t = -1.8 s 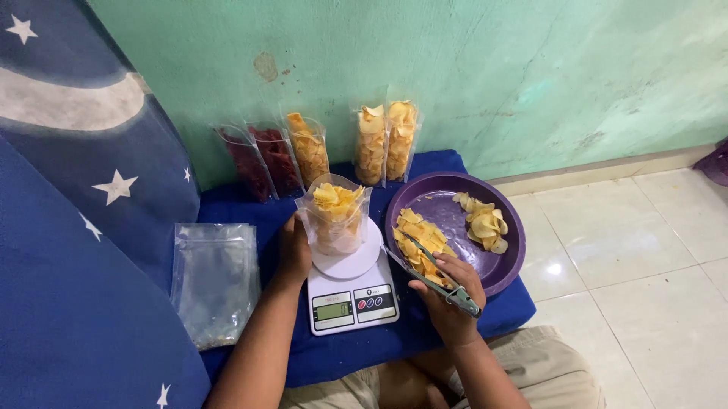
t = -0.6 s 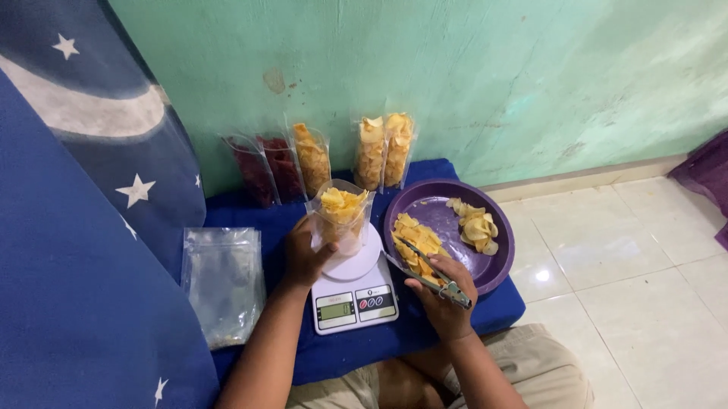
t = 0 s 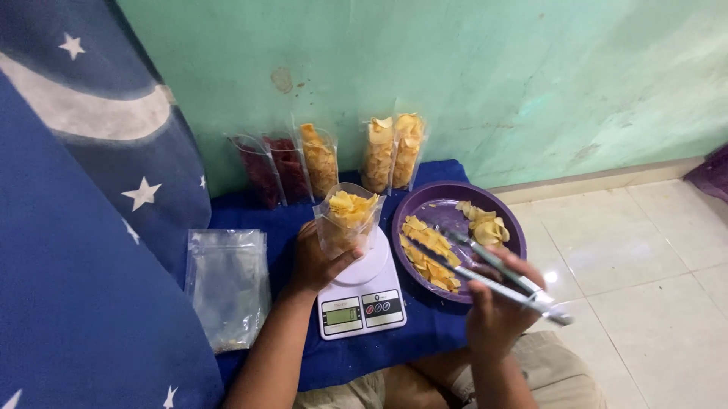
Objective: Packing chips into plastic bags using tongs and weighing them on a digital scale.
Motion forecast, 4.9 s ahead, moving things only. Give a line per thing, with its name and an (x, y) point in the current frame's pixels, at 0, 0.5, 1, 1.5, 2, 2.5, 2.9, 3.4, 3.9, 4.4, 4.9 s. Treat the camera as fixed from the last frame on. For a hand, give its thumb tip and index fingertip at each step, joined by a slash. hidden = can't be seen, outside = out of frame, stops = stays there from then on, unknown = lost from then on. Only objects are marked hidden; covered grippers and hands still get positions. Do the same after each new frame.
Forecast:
metal tongs: (500, 279) (508, 249) (491, 241) (475, 221) (476, 220) (486, 220) (489, 211) (479, 194) (475, 183) (525, 203) (497, 238)
left hand: (360, 254)/(347, 226) (364, 255)/(345, 231) (364, 254)/(343, 237) (363, 253)/(346, 237) (361, 254)/(343, 242) (362, 256)/(342, 241) (362, 255)/(343, 240) (361, 255)/(344, 238) (362, 257)/(346, 240) (357, 256)/(345, 232) (305, 237)/(332, 234)
right hand: (471, 283)/(510, 258) (479, 264)/(521, 235) (465, 249)/(500, 227) (459, 231)/(483, 205) (467, 228)/(490, 200) (475, 230)/(502, 196) (470, 222)/(499, 187) (449, 207)/(472, 168) (447, 193)/(465, 156) (532, 219)/(556, 183) (484, 238)/(505, 222)

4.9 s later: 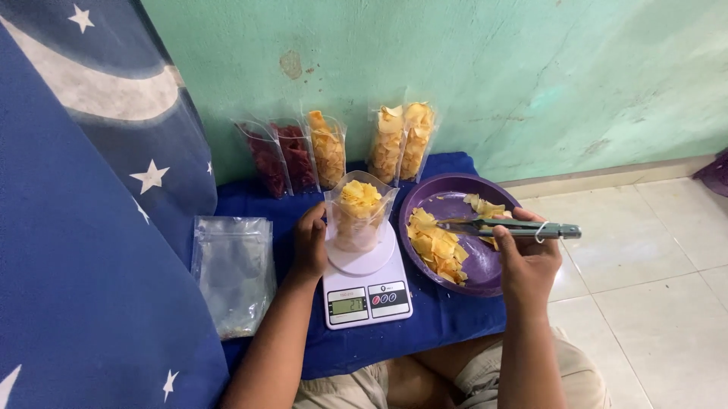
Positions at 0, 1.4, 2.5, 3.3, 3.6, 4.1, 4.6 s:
metal tongs: (510, 228) (451, 269) (453, 273) (451, 268) (451, 269) (451, 277) (498, 225)
left hand: (313, 225)/(340, 223) (323, 204)/(337, 222) (326, 207)/(336, 236) (324, 204)/(335, 232) (324, 204)/(334, 234) (315, 206)/(340, 221) (310, 228)/(341, 197)
right hand: (496, 229)/(519, 212) (426, 267)/(459, 252) (426, 271)/(455, 261) (426, 265)/(460, 253) (427, 266)/(457, 254) (426, 269)/(458, 256) (548, 227)/(526, 214)

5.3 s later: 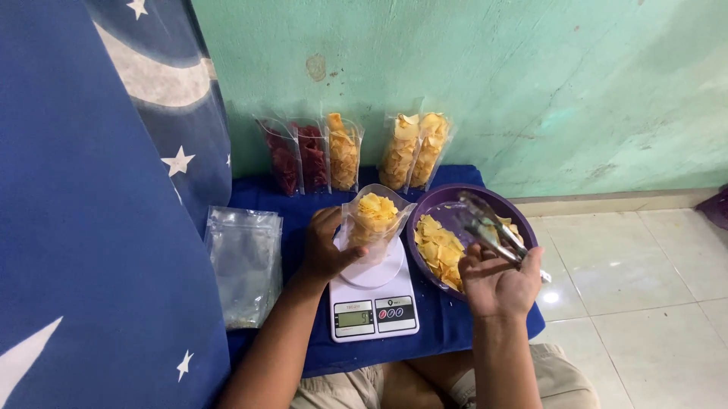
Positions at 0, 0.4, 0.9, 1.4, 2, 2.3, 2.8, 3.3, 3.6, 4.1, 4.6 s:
metal tongs: (500, 236) (511, 237) (513, 245) (480, 242) (566, 259) (531, 258) (534, 261) (518, 290) (504, 289) (496, 289) (479, 284)
left hand: (370, 258)/(359, 222) (387, 264)/(361, 237) (388, 260)/(362, 240) (387, 258)/(363, 239) (378, 259)/(369, 228) (378, 258)/(362, 229) (379, 254)/(364, 229) (390, 260)/(369, 230) (384, 245)/(370, 214) (377, 243)/(367, 208) (382, 245)/(370, 210)
right hand: (547, 250)/(505, 236) (506, 244)/(519, 215) (474, 257)/(497, 211) (436, 247)/(451, 213) (543, 259)/(566, 234) (500, 255)/(514, 239) (500, 263)/(519, 233) (475, 294)/(515, 256) (457, 296)/(491, 258) (451, 297)/(471, 258) (433, 290)/(453, 254)

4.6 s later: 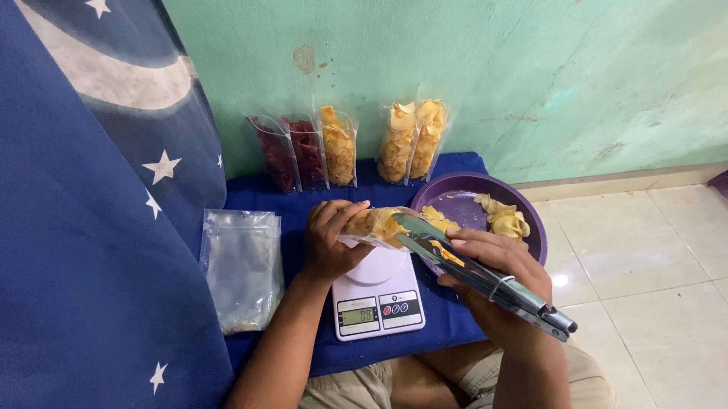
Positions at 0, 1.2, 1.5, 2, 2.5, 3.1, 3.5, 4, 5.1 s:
metal tongs: (483, 277) (490, 262) (496, 259) (506, 267) (497, 278) (493, 291) (490, 286) (508, 271) (505, 247)
right hand: (436, 285)/(455, 247) (450, 271)/(475, 240) (458, 266)/(487, 237) (463, 279)/(492, 238) (445, 284)/(471, 241) (443, 289)/(473, 252) (442, 285)/(472, 251) (451, 275)/(485, 235) (466, 263)/(481, 226)

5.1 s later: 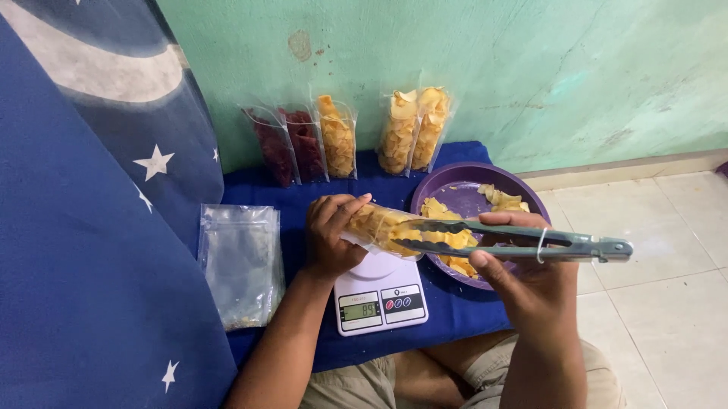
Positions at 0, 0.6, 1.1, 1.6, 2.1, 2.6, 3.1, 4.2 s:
metal tongs: (512, 241) (526, 236) (515, 231) (512, 233) (536, 242) (536, 238) (549, 236) (461, 278)
clear plastic bag of yellow chips: (383, 229) (387, 223) (386, 220) (385, 219) (391, 233) (392, 232) (392, 227) (379, 208)
left hand: (382, 237)/(369, 197) (390, 240)/(373, 201) (398, 245)/(379, 210) (399, 245)/(374, 210) (395, 244)/(379, 205) (394, 244)/(380, 206) (395, 245)/(380, 205) (336, 226)/(356, 207)
right hand: (472, 258)/(487, 219) (497, 244)/(514, 213) (504, 233)/(504, 209) (490, 242)/(506, 209) (490, 265)/(509, 220) (495, 256)/(511, 216) (530, 246)/(540, 210) (433, 262)/(455, 252)

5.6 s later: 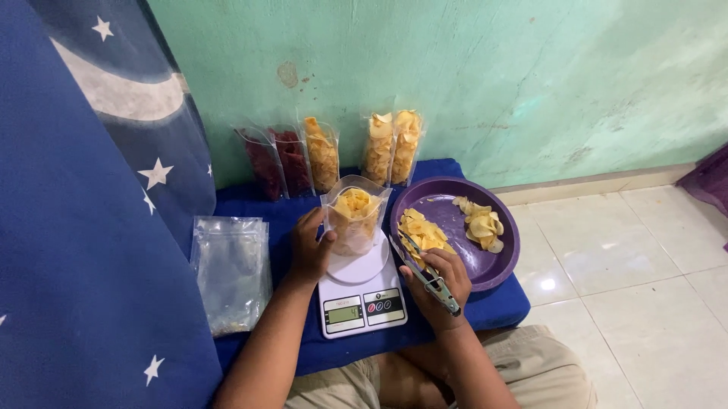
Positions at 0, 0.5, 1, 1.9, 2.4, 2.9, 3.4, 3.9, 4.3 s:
metal tongs: (428, 275) (428, 275) (428, 275) (432, 276) (434, 276) (439, 276) stops
left hand: (329, 241)/(337, 227) (364, 247)/(344, 226) (363, 244)/(345, 225) (367, 252)/(348, 232) stops
right hand: (402, 264)/(423, 256) (402, 263)/(424, 256) (401, 266)/(424, 256) (404, 265)/(426, 256) (404, 268)/(428, 261) (408, 275)/(434, 262) (417, 281)/(442, 261) stops

